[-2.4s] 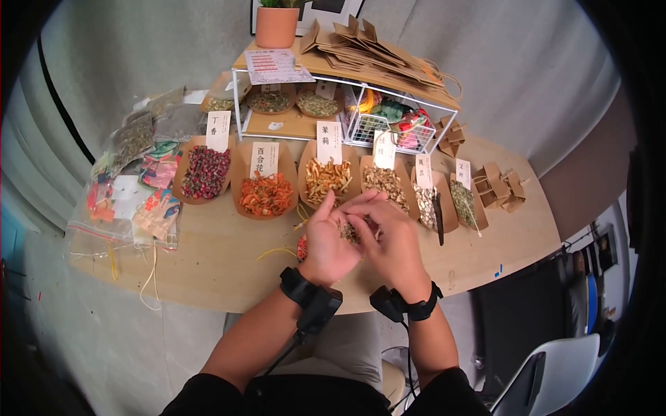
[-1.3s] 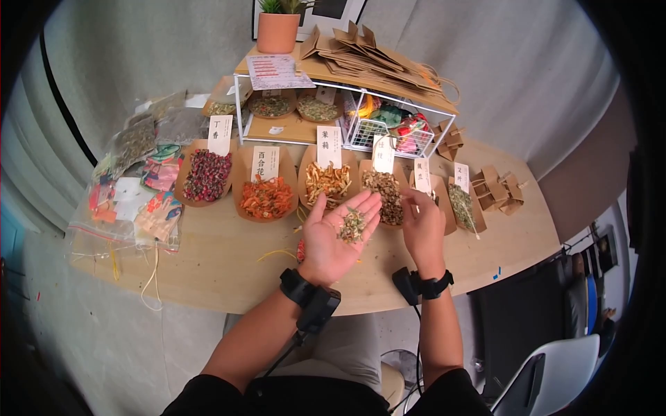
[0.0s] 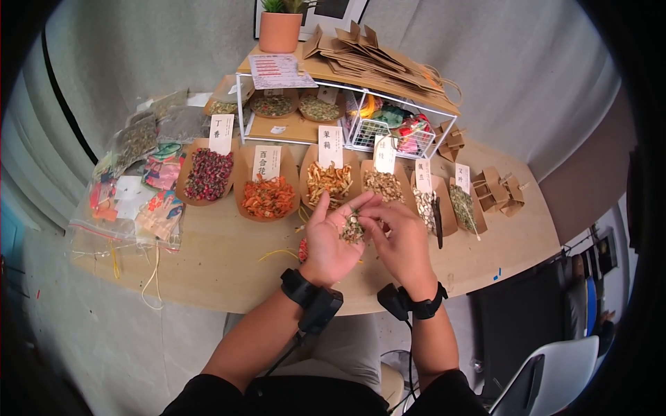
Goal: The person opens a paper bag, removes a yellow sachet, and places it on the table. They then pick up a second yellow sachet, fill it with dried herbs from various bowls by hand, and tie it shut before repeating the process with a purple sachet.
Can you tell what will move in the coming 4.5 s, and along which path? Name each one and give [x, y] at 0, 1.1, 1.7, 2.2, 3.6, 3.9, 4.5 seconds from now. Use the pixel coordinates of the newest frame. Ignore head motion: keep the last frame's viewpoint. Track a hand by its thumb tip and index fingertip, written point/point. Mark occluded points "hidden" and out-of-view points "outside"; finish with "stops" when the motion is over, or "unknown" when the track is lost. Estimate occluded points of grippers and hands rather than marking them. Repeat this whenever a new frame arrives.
handful of dried green herbs: [352, 229] [354, 234] [352, 230] [354, 229] [352, 234] [350, 232] [339, 219]
left hand: [325, 191]/[372, 193] [331, 194]/[377, 198] [329, 195]/[373, 199] [329, 194]/[372, 197] [328, 195]/[374, 199] [327, 195]/[371, 196] [312, 188]/[349, 183]
right hand: [366, 223]/[366, 214] [373, 236]/[365, 218] [366, 230]/[367, 227] [450, 197]/[454, 195] [363, 232]/[363, 224] [362, 229]/[363, 220] [281, 144]/[278, 134]

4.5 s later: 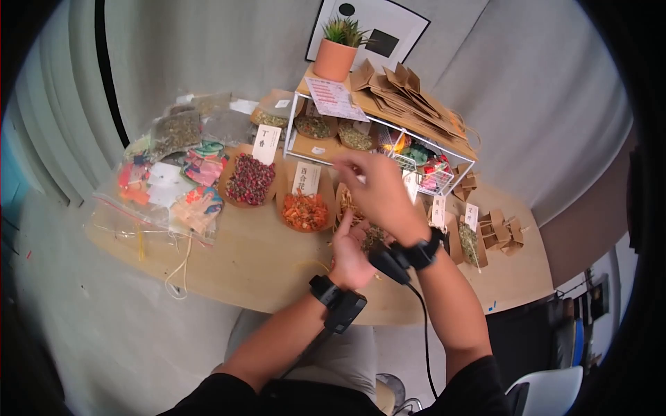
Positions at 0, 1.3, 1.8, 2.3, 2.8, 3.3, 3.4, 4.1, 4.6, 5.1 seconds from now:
handful of dried green herbs: [371, 238] [376, 250] stops
left hand: [352, 209]/[383, 208] [359, 212]/[399, 219] [359, 214]/[399, 218] [360, 213]/[400, 218] [361, 214]/[402, 219] [363, 215]/[403, 223] [362, 215]/[403, 222] stops
right hand: [342, 167]/[338, 158] [385, 249]/[385, 241] [393, 243]/[391, 230] [387, 249]/[388, 245] [408, 229]/[399, 228] [388, 239]/[387, 238] [393, 232]/[390, 234] [390, 251]/[389, 248] [422, 237]/[416, 237] [402, 301]/[404, 298]

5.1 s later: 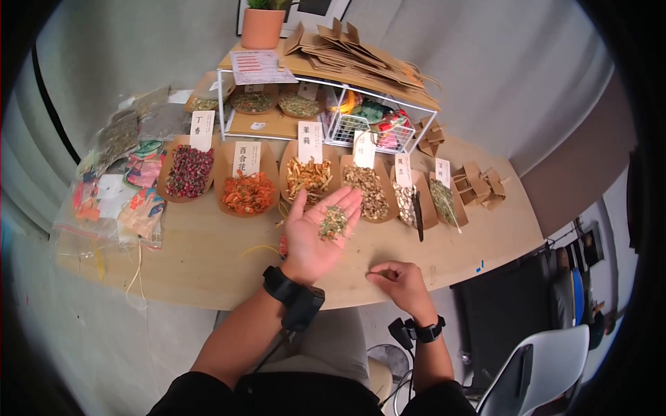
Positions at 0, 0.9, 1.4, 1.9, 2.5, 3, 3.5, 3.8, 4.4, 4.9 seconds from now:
right hand: [370, 278]/[374, 273] [391, 212]/[386, 217] [370, 192]/[366, 184] [331, 229]/[333, 218] [345, 219]/[343, 206] [333, 243]/[333, 237] [337, 243]/[339, 236] [379, 196]/[381, 196] [377, 202]/[380, 198] [335, 244]/[338, 238]

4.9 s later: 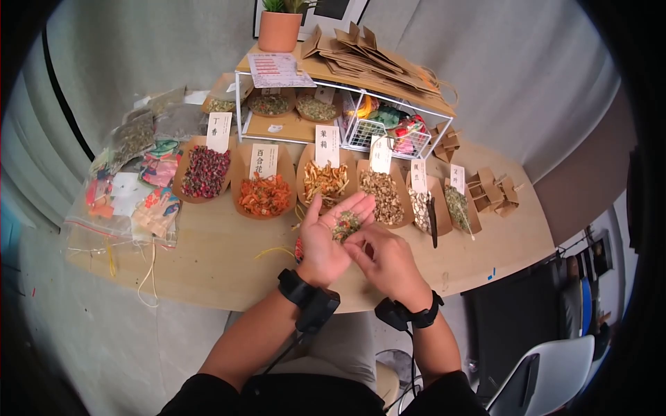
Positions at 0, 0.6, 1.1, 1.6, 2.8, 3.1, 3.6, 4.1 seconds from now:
right hand: [351, 249]/[354, 242] [347, 250]/[350, 245] [406, 202]/[410, 201] [360, 227]/[362, 222] [363, 230]/[362, 220] [352, 245]/[351, 236] [348, 244]/[347, 236] [236, 161]/[233, 153]

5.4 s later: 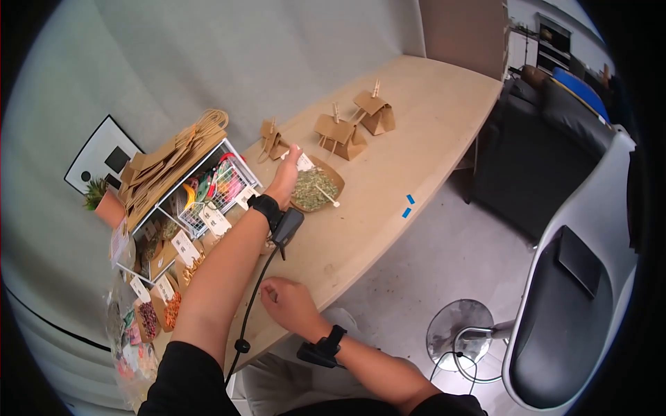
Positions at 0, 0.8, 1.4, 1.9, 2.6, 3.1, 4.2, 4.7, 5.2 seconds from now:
yellow patterned drawstring sachet: [216, 326] [216, 326] [220, 325] [209, 321] [204, 330] [224, 327] [193, 327] [193, 327] [211, 330]
left hand: [294, 145]/[300, 152] [167, 241]/[169, 218] [209, 337]/[194, 327] [199, 342]/[185, 336] [185, 345]/[174, 344] [216, 380]/[205, 374] [176, 327]/[178, 313] [174, 330]/[173, 318] [180, 325]/[184, 315]
right hand: [266, 292]/[265, 288] [262, 298]/[260, 292] [257, 300]/[258, 297] [207, 340]/[204, 330] [214, 333]/[211, 320] [219, 331]/[214, 319] [163, 329]/[169, 319] [171, 325]/[173, 313] [204, 337]/[200, 312]

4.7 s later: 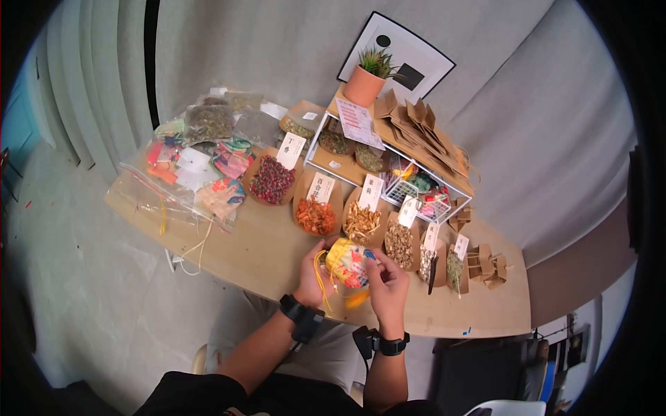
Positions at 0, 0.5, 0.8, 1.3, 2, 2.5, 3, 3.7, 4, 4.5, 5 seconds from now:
yellow patterned drawstring sachet: [350, 264] [354, 280] [356, 282] [366, 275] [353, 280] [347, 283] stops
handful of mixed green and brown dried herbs: hidden [333, 259] [332, 260] [333, 260] [318, 252] [320, 258] [324, 258] [324, 260] [325, 256] [323, 257] [318, 255]
left hand: [324, 243]/[343, 240] [330, 244]/[345, 244] [328, 243]/[342, 243] [327, 242]/[343, 241] [313, 235]/[332, 225] [316, 236]/[328, 233] [320, 237]/[337, 234] [319, 238]/[335, 236] [318, 236]/[338, 231] [316, 237]/[336, 230] [308, 236]/[327, 227]
right hand: [368, 261]/[371, 251] [360, 286]/[374, 267] [362, 286]/[369, 277] [371, 283]/[378, 271] [373, 279]/[376, 274] [330, 254]/[326, 239] [339, 249]/[338, 242] [337, 255]/[335, 247] [350, 240]/[344, 239] [329, 192]/[324, 185] [333, 224]/[326, 220]

